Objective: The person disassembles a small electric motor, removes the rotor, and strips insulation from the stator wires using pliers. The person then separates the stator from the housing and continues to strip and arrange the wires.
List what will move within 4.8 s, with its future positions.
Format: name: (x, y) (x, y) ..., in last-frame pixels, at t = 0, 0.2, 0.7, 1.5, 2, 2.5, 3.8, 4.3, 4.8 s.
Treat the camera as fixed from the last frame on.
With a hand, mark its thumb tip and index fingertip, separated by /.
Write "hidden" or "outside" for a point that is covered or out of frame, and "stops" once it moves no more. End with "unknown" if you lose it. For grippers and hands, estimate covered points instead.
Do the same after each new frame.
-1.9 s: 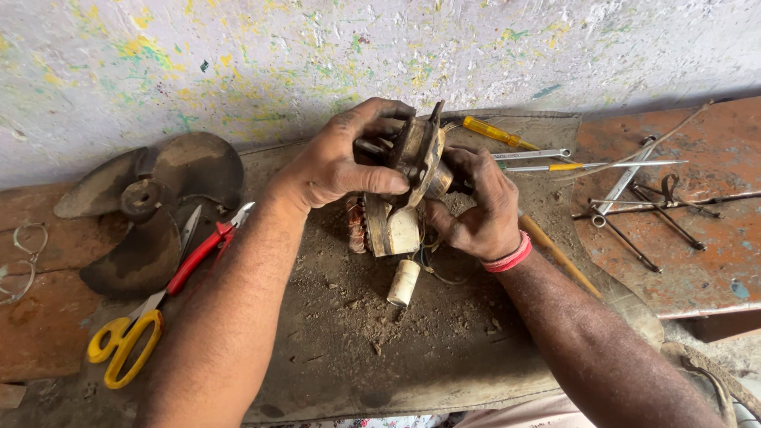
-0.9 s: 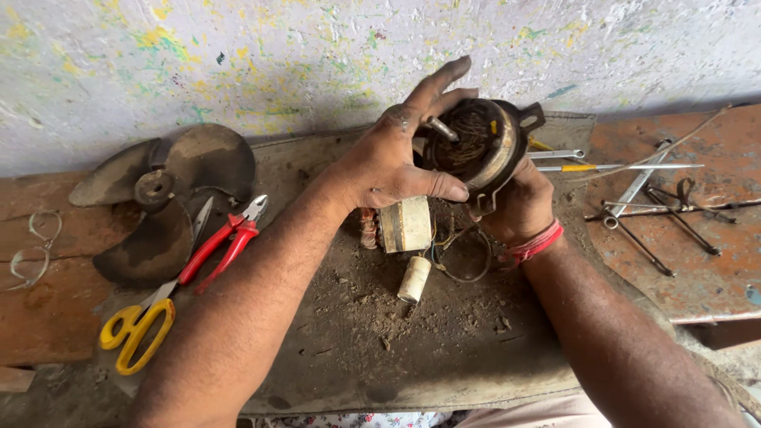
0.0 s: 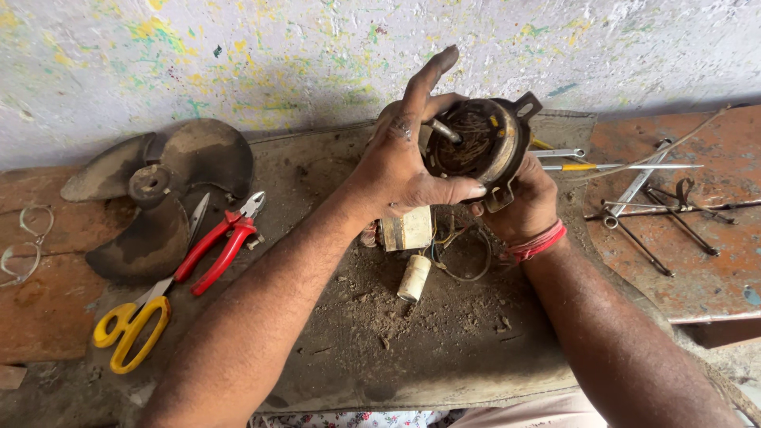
metal motor end cover with rotor: (478, 143) (477, 143) (507, 121) (545, 120) (522, 115) stops
stator with cream cover: (402, 228) (402, 228) (402, 228) (403, 208) (408, 213) (399, 210) (374, 188) (371, 203) (369, 204)
white cylindrical capacitor: (414, 277) (414, 277) (414, 277) (414, 277) (414, 277) (414, 277) (420, 234) (421, 225) (422, 225)
grey power cord: (487, 253) (487, 253) (487, 253) (487, 253) (487, 253) (487, 253) (476, 207) (467, 212) (460, 221)
left hand: (481, 196)/(442, 60) (476, 193)/(433, 58) (417, 144)/(364, 56) (406, 247)/(406, 165) (415, 270)/(430, 158) (402, 248)/(417, 165) (383, 229)/(379, 144) (389, 192)/(394, 160) (385, 189)/(392, 164)
right hand: (516, 152)/(478, 144) (517, 152)/(479, 146) (530, 140)/(526, 120) (534, 142)/(575, 121) (456, 176)/(462, 182) (443, 194)/(449, 192) (437, 225)/(437, 204) (433, 219)/(435, 209) (450, 216)/(447, 198)

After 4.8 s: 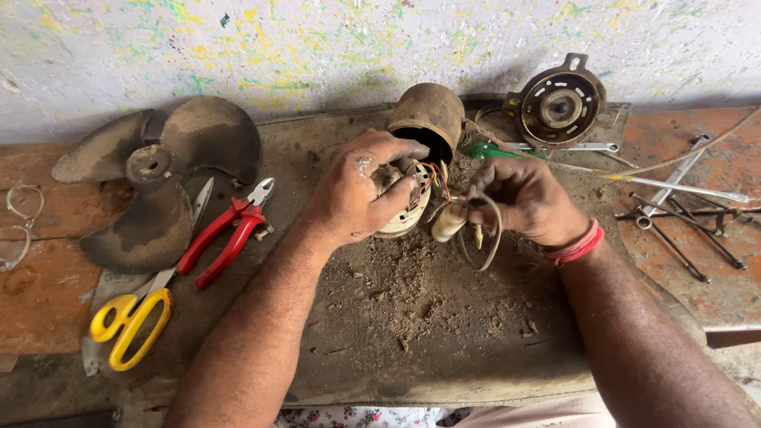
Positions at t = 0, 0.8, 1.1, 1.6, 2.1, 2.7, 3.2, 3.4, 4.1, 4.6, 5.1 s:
stator with cream cover: (400, 200) (404, 199) (391, 190) (368, 174) (381, 196) (396, 221) (395, 224) (395, 226) (390, 201) stops
white cylindrical capacitor: (449, 221) (434, 226) stops
red-handled cutting pliers: (238, 224) (238, 224) (238, 224) (238, 224) (238, 224) (238, 224) (238, 224) (238, 224) (238, 224) (250, 207) (332, 218)
grey power cord: (496, 220) (490, 216) (511, 207) (487, 165) (472, 165) (502, 165) (523, 163) (510, 167) (546, 253) stops
left hand: (409, 180)/(418, 153) (440, 195)/(449, 166) (444, 200)/(448, 173) (450, 191)/(442, 182) (435, 171)/(422, 175) (438, 163)/(425, 182) (442, 171)/(430, 177) (437, 171)/(421, 182) (337, 168)/(318, 147) (271, 218)/(234, 180) (363, 209)/(323, 210)
right hand: (476, 211)/(474, 192) (527, 194)/(493, 166) (506, 190)/(500, 161) (487, 148)/(478, 150) (471, 145)/(482, 138) (437, 197)/(453, 198) (446, 202)/(457, 198) (440, 197)/(431, 204) (487, 279)/(491, 258) (456, 337)/(454, 314) (399, 384)/(463, 288)

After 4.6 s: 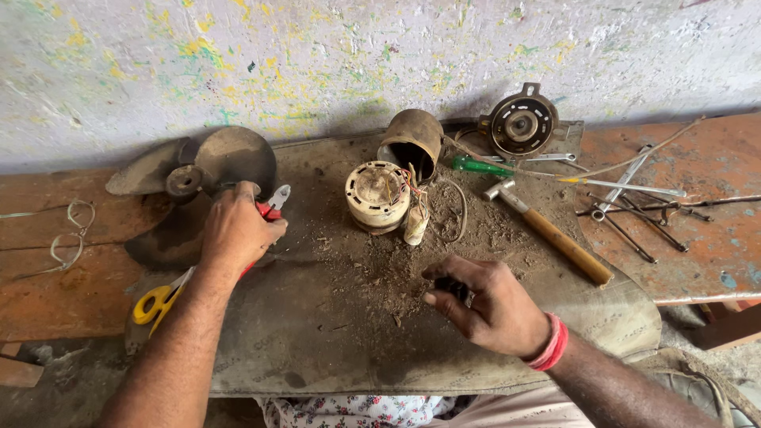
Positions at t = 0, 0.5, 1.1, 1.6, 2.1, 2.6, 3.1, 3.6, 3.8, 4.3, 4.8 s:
stator with cream cover: (378, 196) (378, 196) (396, 206) (395, 212) (395, 212) (392, 206) (389, 201) (386, 195) (387, 199) (390, 197) (382, 211)
red-handled cutting pliers: (266, 213) (332, 203) (451, 238) (432, 247) (433, 234) (436, 231) (446, 224) (505, 190) (506, 177) (507, 148) (503, 157)
grey power cord: (461, 202) (461, 202) (461, 202) (461, 202) (461, 202) (461, 202) (461, 202) (461, 202) (479, 149) (484, 131) (477, 136)
left hand: (283, 222)/(254, 191) (356, 196)/(325, 197) (398, 198)/(416, 178) (410, 185)/(408, 178) (413, 178)/(411, 172) (410, 180)/(408, 174) (408, 180)/(406, 172) (379, 166)/(378, 161) (395, 174)/(391, 167) (395, 169)/(397, 169) (426, 188)/(417, 179)
right hand: (433, 300)/(431, 283) (383, 322)/(421, 232) (445, 282)/(441, 241) (434, 265)/(420, 263) (432, 246)/(415, 243) (431, 243)/(419, 247) (430, 241)/(429, 248) (500, 189)/(486, 183) (496, 182)/(485, 174) (483, 175)/(485, 155) (483, 190)/(485, 181)

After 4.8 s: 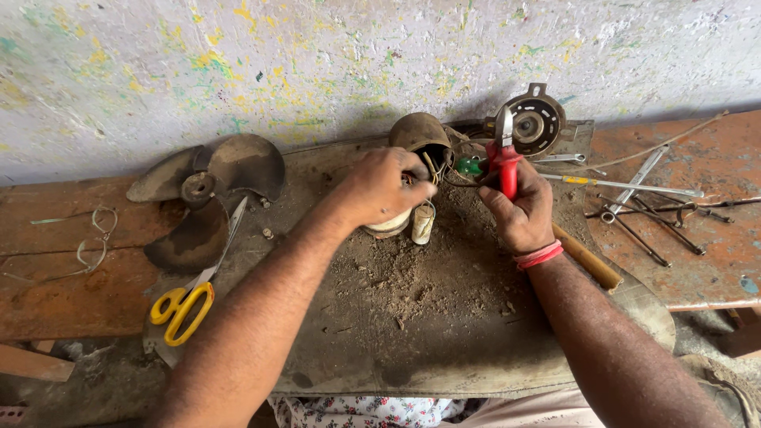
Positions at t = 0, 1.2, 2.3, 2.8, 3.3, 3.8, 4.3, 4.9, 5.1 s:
red-handled cutting pliers: (505, 162) (458, 199) (456, 201) (476, 179) (474, 195) (461, 212) stops
grey power cord: (466, 145) (473, 161) stops
left hand: (430, 193)/(422, 184) (412, 173)/(420, 149) (418, 174)/(424, 152) (410, 175)/(422, 151) (429, 177)/(420, 177) (420, 160)/(408, 165) (420, 163)/(413, 169) (418, 166)/(409, 170) (414, 168)/(409, 170)
right hand: (487, 195)/(489, 185) (470, 233)/(460, 219) (444, 225)/(453, 217) (460, 204)/(460, 192) (488, 207)/(458, 200) (496, 216)/(459, 226) (484, 219)/(457, 215) (483, 218)/(446, 208) (476, 219)/(447, 210)

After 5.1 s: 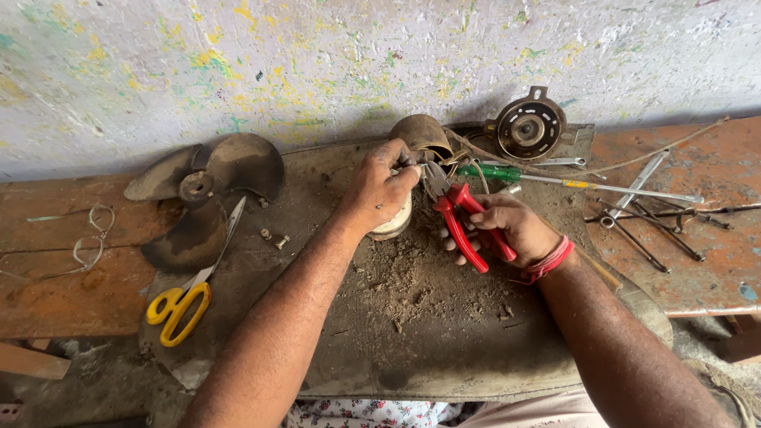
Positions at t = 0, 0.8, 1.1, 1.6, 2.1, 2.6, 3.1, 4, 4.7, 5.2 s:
stator with cream cover: (390, 216) (389, 218) (389, 217) (393, 210) (389, 212) (386, 209) (381, 207) (374, 196) (385, 197) (377, 193)
white cylindrical capacitor: (412, 209) (412, 209) (412, 209) (412, 209) (412, 209) (557, 170) (554, 203) stops
red-handled cutting pliers: (461, 210) (457, 210) (456, 205) (521, 157) (484, 144) (649, 106) (559, 210) (492, 240) stops
wooden-handled hammer: (597, 267) (597, 267) (597, 267) (597, 267) (597, 267) (597, 267) (597, 267) (550, 235) (490, 208) (601, 248)
grey power cord: (478, 166) (478, 166) (478, 166) (478, 166) (462, 233) (516, 210) (379, 240) stops
left hand: (413, 170)/(408, 172) (417, 172)/(413, 177) (417, 173)/(411, 173) (409, 149)/(409, 149) (390, 142)/(401, 144) (377, 140)/(396, 138) (362, 213)/(333, 135) (370, 205)/(349, 141) (364, 180)/(387, 159) (355, 179)/(374, 160)
right hand: (475, 222)/(446, 212) (443, 234)/(454, 235) (444, 231)/(444, 221) (489, 181)/(505, 161) (488, 176)/(493, 160) (617, 138)/(629, 144) (553, 245)/(569, 247) (536, 232)/(544, 211) (501, 230)/(491, 184) (613, 261)/(603, 252)

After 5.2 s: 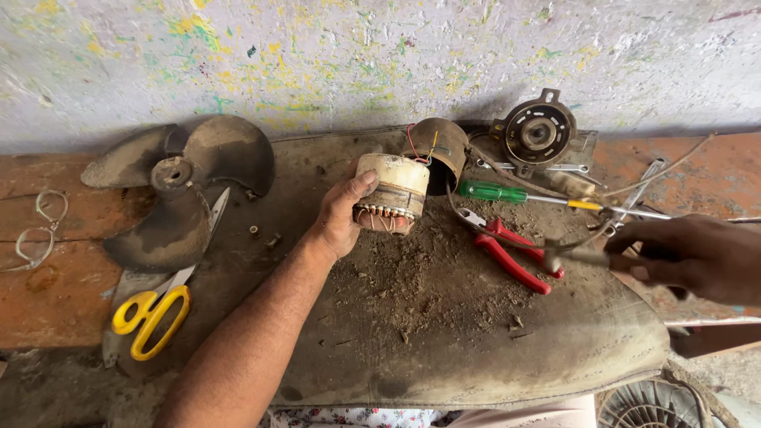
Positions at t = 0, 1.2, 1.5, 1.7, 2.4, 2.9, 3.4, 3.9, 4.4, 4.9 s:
stator with cream cover: (390, 193) (395, 202) (390, 199) (392, 200) (355, 169) (377, 178) (383, 200) (373, 209) (374, 204) (370, 201)
wooden-handled hammer: (618, 262) (484, 245) (474, 235) (482, 249) (628, 228) (656, 255) stops
left hand: (368, 175)/(382, 154) (371, 183)/(398, 172) (367, 181)/(396, 175) (365, 178)/(390, 165) (374, 180)/(319, 123) (391, 195)/(342, 135) (398, 224)/(358, 169) (394, 237)/(351, 168) (393, 233)/(362, 150) (392, 233)/(346, 151)
right hand: (624, 273)/(611, 262) (472, 229)/(489, 215) (480, 225)/(492, 211) (479, 239)/(489, 218) (638, 242)/(650, 231) (603, 223)/(615, 220) (438, 225)/(435, 206) (417, 227)/(418, 213) (417, 229)/(423, 214) (411, 196)/(418, 156)

